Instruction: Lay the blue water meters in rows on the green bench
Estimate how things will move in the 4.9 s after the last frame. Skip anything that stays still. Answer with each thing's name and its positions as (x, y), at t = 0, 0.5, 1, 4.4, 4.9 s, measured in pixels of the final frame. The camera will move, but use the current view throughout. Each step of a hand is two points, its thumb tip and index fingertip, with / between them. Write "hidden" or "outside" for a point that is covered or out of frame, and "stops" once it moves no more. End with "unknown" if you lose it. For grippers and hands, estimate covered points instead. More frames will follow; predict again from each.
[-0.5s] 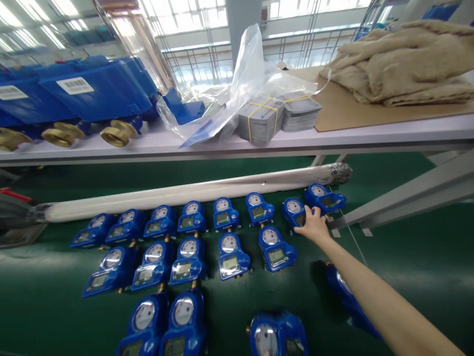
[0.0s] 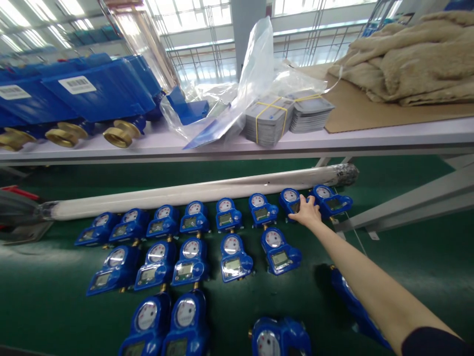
blue water meter: hidden (279, 346) (277, 341) outside outside
blue water meter: (354, 303) (354, 303) (351, 271) hidden hidden
right hand: (291, 214)/(302, 195) (329, 245)/(346, 220) (337, 279)/(349, 254) unknown

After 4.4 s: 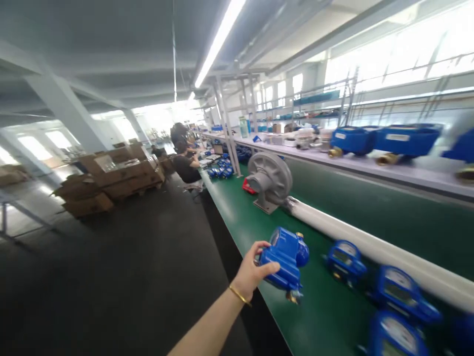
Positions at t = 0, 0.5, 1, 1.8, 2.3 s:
blue water meter: (284, 259) (207, 216) (186, 185) (199, 163) (207, 164)
blue water meter: hidden hidden (207, 184) (205, 164) (209, 168)
left hand: (277, 264)/(269, 246) (203, 217)/(203, 215) (185, 184)/(184, 185) (200, 163)/(199, 163) (206, 166)/(208, 165)

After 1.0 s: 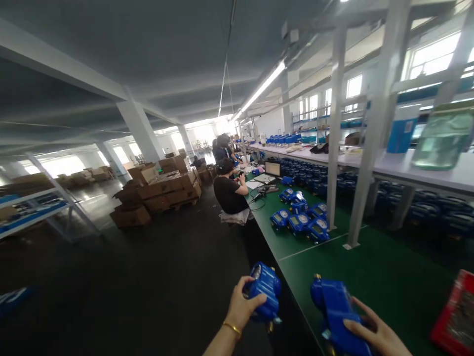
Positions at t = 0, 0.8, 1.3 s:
blue water meter: (264, 292) (258, 193) (267, 193)
blue water meter: (337, 314) (272, 199) (274, 206)
left hand: (267, 297)/(256, 282) (260, 194)/(258, 192) (267, 197)/(268, 194)
right hand: (336, 288)/(344, 284) (269, 198)/(281, 199) (271, 201)/(281, 208)

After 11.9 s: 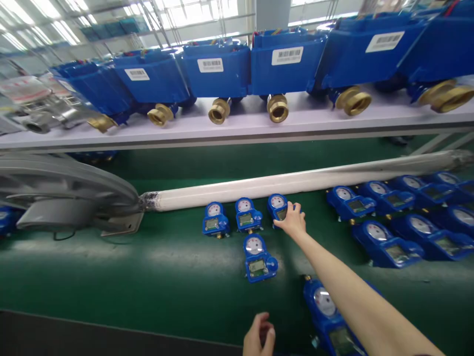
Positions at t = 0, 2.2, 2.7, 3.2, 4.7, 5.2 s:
blue water meter: (350, 203) hidden (321, 202) (321, 203) hidden hidden
blue water meter: (331, 318) (375, 309) (370, 306) (364, 303) hidden (61, 290)
right hand: (276, 220)/(290, 202) (383, 335)/(397, 303) unknown

